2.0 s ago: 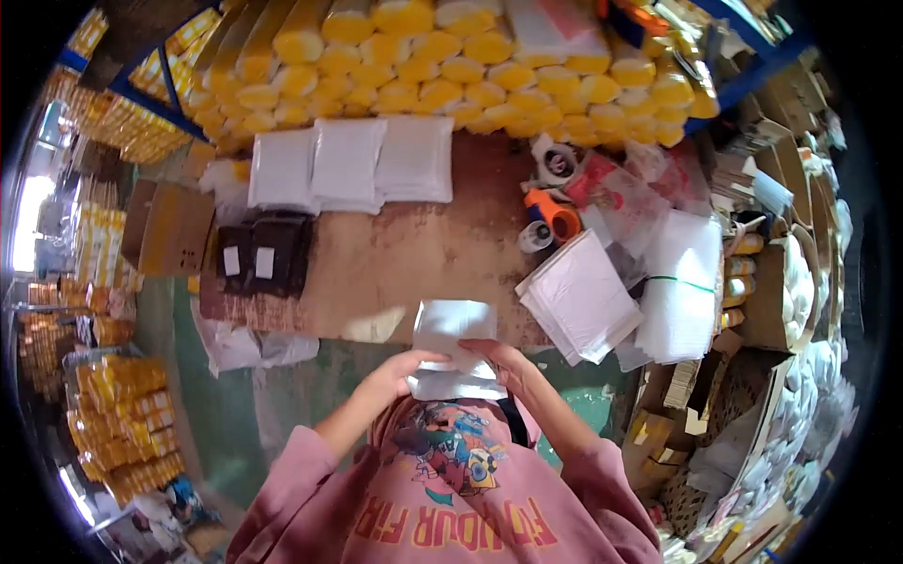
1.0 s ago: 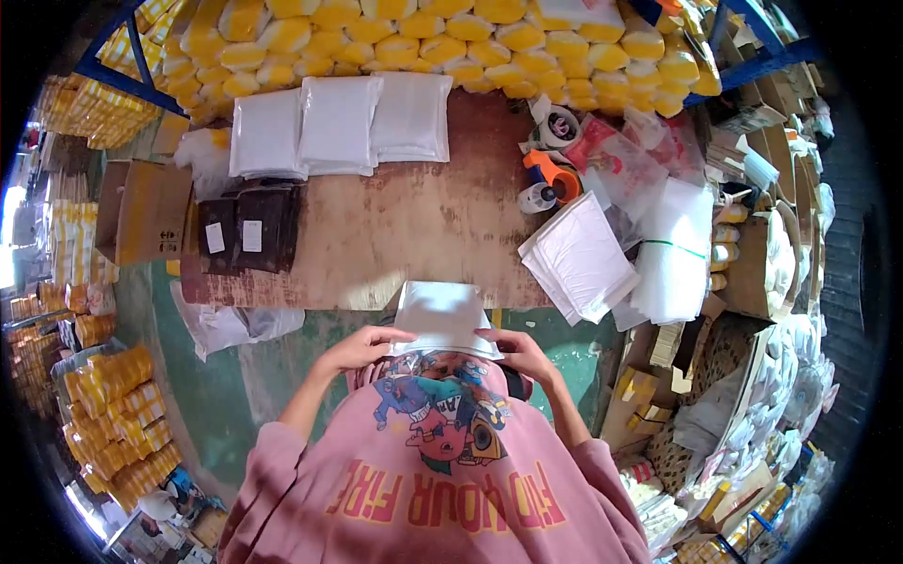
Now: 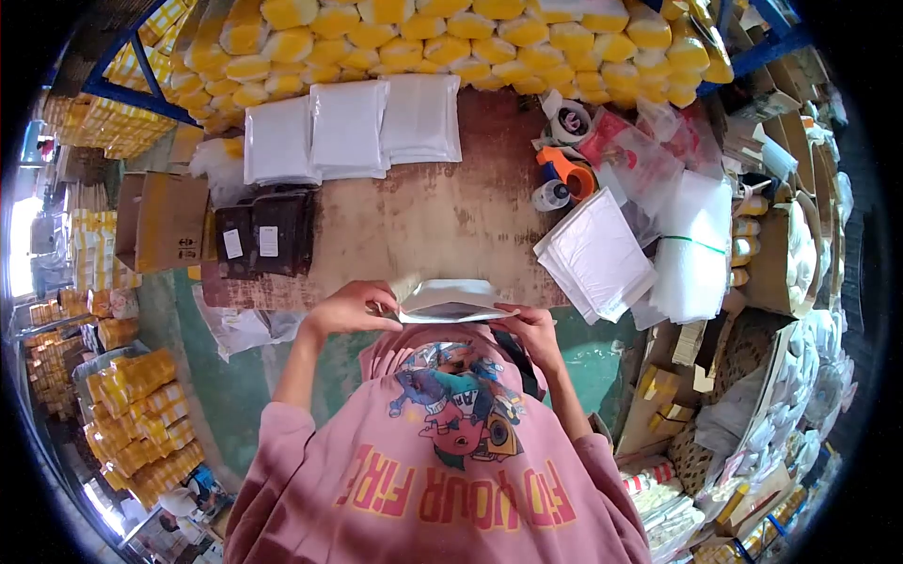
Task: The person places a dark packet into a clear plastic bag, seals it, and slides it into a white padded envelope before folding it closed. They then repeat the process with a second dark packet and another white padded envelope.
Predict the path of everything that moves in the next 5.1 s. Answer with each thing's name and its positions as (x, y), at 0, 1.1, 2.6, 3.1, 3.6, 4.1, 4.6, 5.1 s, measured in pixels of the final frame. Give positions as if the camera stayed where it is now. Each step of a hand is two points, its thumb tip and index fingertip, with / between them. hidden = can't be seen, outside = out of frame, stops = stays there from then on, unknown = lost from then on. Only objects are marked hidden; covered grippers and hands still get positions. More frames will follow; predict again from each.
left hand: (396, 322)/(395, 317) (590, 402)/(615, 388) (330, 314)/(324, 265) (409, 342)/(420, 326) (413, 331)/(410, 326) (405, 329)/(403, 324) (403, 324)/(398, 322) (406, 317)/(399, 314)
right hand: (506, 319)/(497, 313) (501, 339)/(497, 327) (496, 322)/(497, 308) (507, 344)/(495, 328) (500, 330)/(500, 338) (501, 334)/(509, 331) (510, 333)/(513, 333) (508, 340)/(517, 335)

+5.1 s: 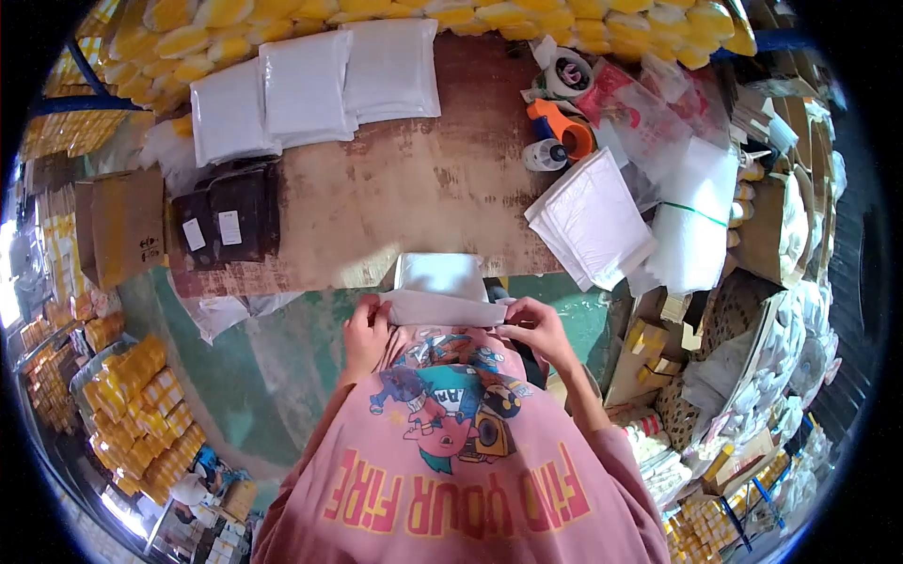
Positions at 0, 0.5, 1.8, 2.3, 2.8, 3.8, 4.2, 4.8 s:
white padded envelope: (442, 289) (439, 288) (439, 293) (439, 290) (440, 277) (438, 284) (429, 202) (399, 71)
left hand: (387, 305)/(379, 302) (386, 304)/(377, 303) (393, 315)/(386, 311) (403, 301)/(402, 308) (438, 299)/(420, 279) (410, 282)/(421, 269) (415, 243)/(418, 215) (371, 115)/(363, 108)
right hand: (502, 328)/(512, 320) (493, 308)/(501, 318) (488, 318)/(495, 326) (484, 302)/(488, 315) (445, 303)/(469, 304) (460, 301)/(457, 266) (441, 222)/(441, 210) (414, 96)/(425, 75)

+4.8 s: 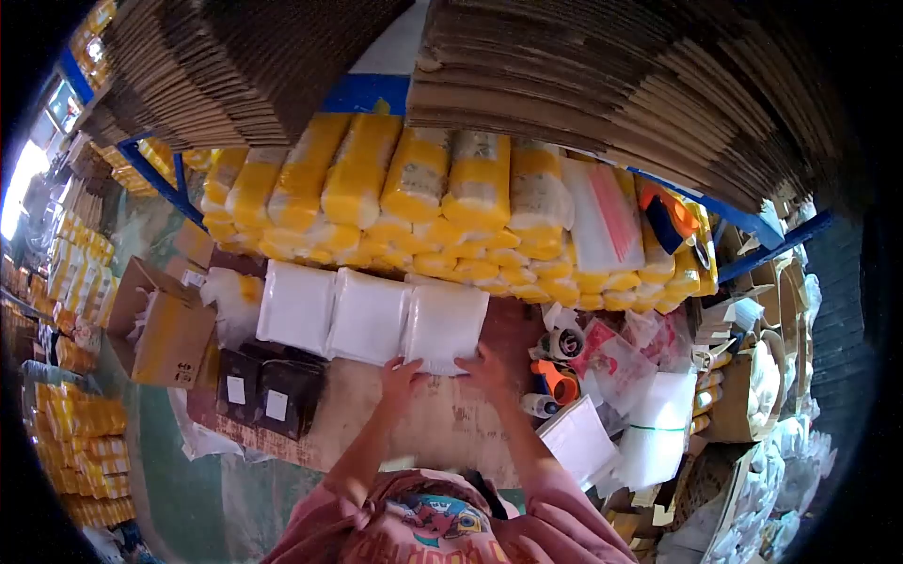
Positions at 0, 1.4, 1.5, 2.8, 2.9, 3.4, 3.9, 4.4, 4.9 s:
dark brown labelled packet: (288, 396) (288, 396) (288, 396) (288, 396) (288, 396) (290, 391) (292, 392) (358, 498) (374, 514)
left hand: (420, 364)/(413, 353) (360, 372)/(361, 367) (363, 400)/(366, 395) (286, 447)/(262, 430) (285, 449)/(253, 422) (307, 422)/(264, 380) (304, 422)/(275, 384) (380, 503)/(380, 481) (406, 518)/(401, 496)
right hand: (457, 361)/(466, 341) (490, 456)/(487, 453) (501, 471)/(499, 469) (578, 472)/(586, 468) (576, 471)/(585, 466) (497, 536)/(506, 525) (522, 525)/(525, 519) (634, 333)/(634, 330) (613, 259)/(607, 265)

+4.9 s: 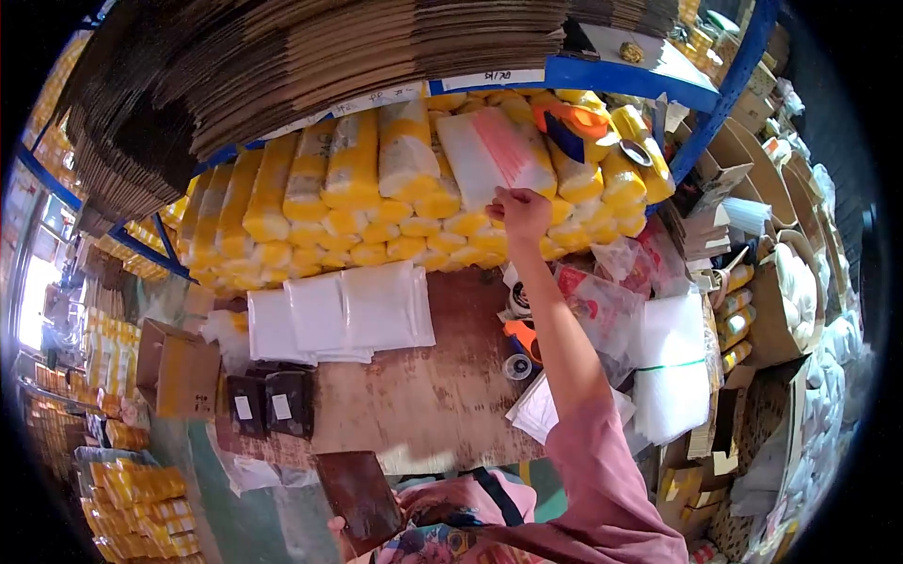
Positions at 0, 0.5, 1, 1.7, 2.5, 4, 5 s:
dark brown labelled packet: (358, 498) (355, 496) (331, 495) (338, 463) (335, 467) (435, 526) (421, 520)
clear plastic bag: hidden (481, 155) (458, 170) (436, 356) (376, 470) (369, 473) (376, 470)
left hand: (369, 493)/(375, 476) (359, 501)/(369, 480) (317, 502)/(333, 479) (302, 501)/(323, 468) (291, 503)/(308, 451) (359, 515)/(349, 498) (365, 501)/(370, 482)
right hand: (499, 188)/(499, 196) (493, 201)/(496, 195) (454, 186)/(461, 184) (445, 379)/(449, 367) (364, 491)/(373, 495) (386, 505)/(382, 501) (375, 503)/(369, 496)

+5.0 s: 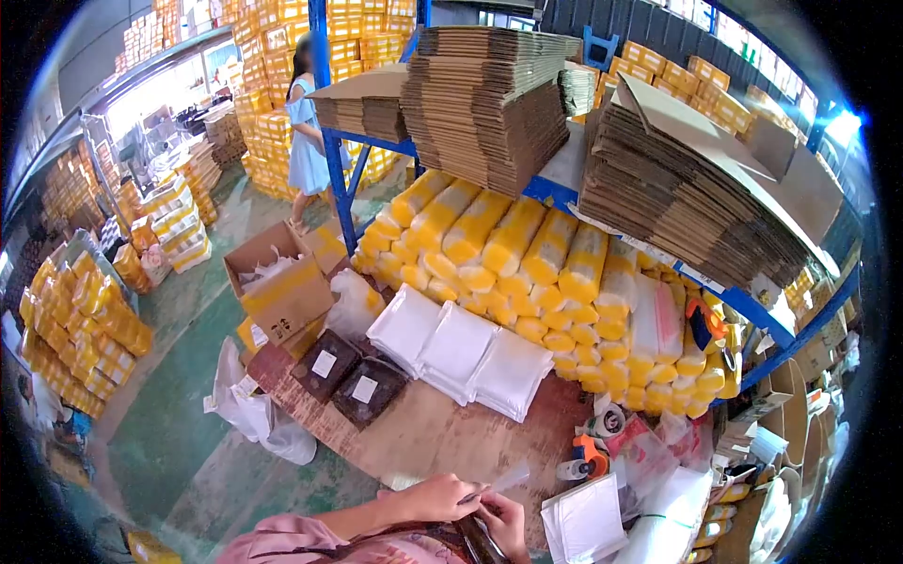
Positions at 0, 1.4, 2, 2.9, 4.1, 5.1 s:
dark brown labelled packet: (480, 541) (468, 534) (475, 532) (463, 526) (483, 553) outside
clear plastic bag: (502, 481) (511, 483) (519, 485) (504, 469) (470, 481) (469, 501)
left hand: (479, 502)/(484, 490) (474, 504)/(489, 495) (483, 498)/(492, 492) (490, 490)/(499, 473) (464, 462)/(462, 455) (436, 509)/(441, 497)
right hand: (476, 508)/(471, 501) (480, 504)/(475, 504) (492, 501)/(480, 493) (477, 503)/(473, 503) (485, 501)/(480, 511) (485, 520)/(485, 524)

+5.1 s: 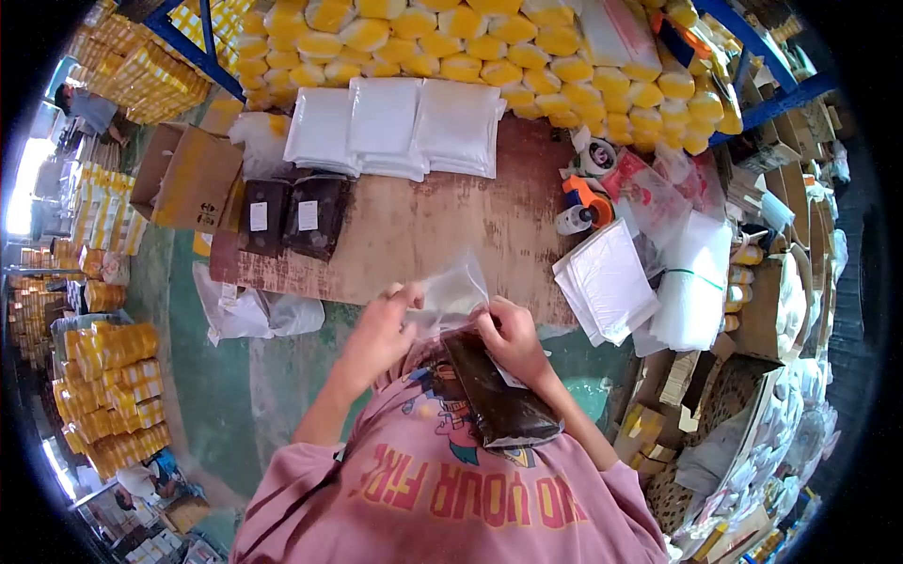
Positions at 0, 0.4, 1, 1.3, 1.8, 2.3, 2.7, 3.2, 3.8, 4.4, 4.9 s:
dark brown labelled packet: (498, 391) (499, 391) (516, 365) (514, 375) (546, 286) (487, 266) (499, 237) (472, 212) (491, 167) (484, 126) (486, 227)
clear plastic bag: (450, 295) (431, 306) (377, 298) (378, 298) (372, 239) (405, 158) (358, 127) (375, 145) (383, 77) (454, 82) (471, 178)
left hand: (414, 322)/(413, 302) (402, 312)/(418, 290) (353, 309)/(361, 296) (354, 298)/(372, 272) (347, 256)/(345, 204) (384, 199)/(392, 165) (403, 238)/(411, 182) (477, 257)/(495, 206) (412, 158)/(382, 120) (497, 169)/(472, 130) (468, 268)/(461, 217)
right hand: (481, 316)/(485, 321) (462, 333)/(464, 333) (482, 333)/(490, 345) (535, 342)/(521, 340) (588, 290)/(566, 280) (551, 271)/(524, 263) (552, 253)/(524, 244) (539, 236)/(503, 221) (568, 194)/(523, 180) (570, 194)/(518, 168) (599, 234)/(570, 208)

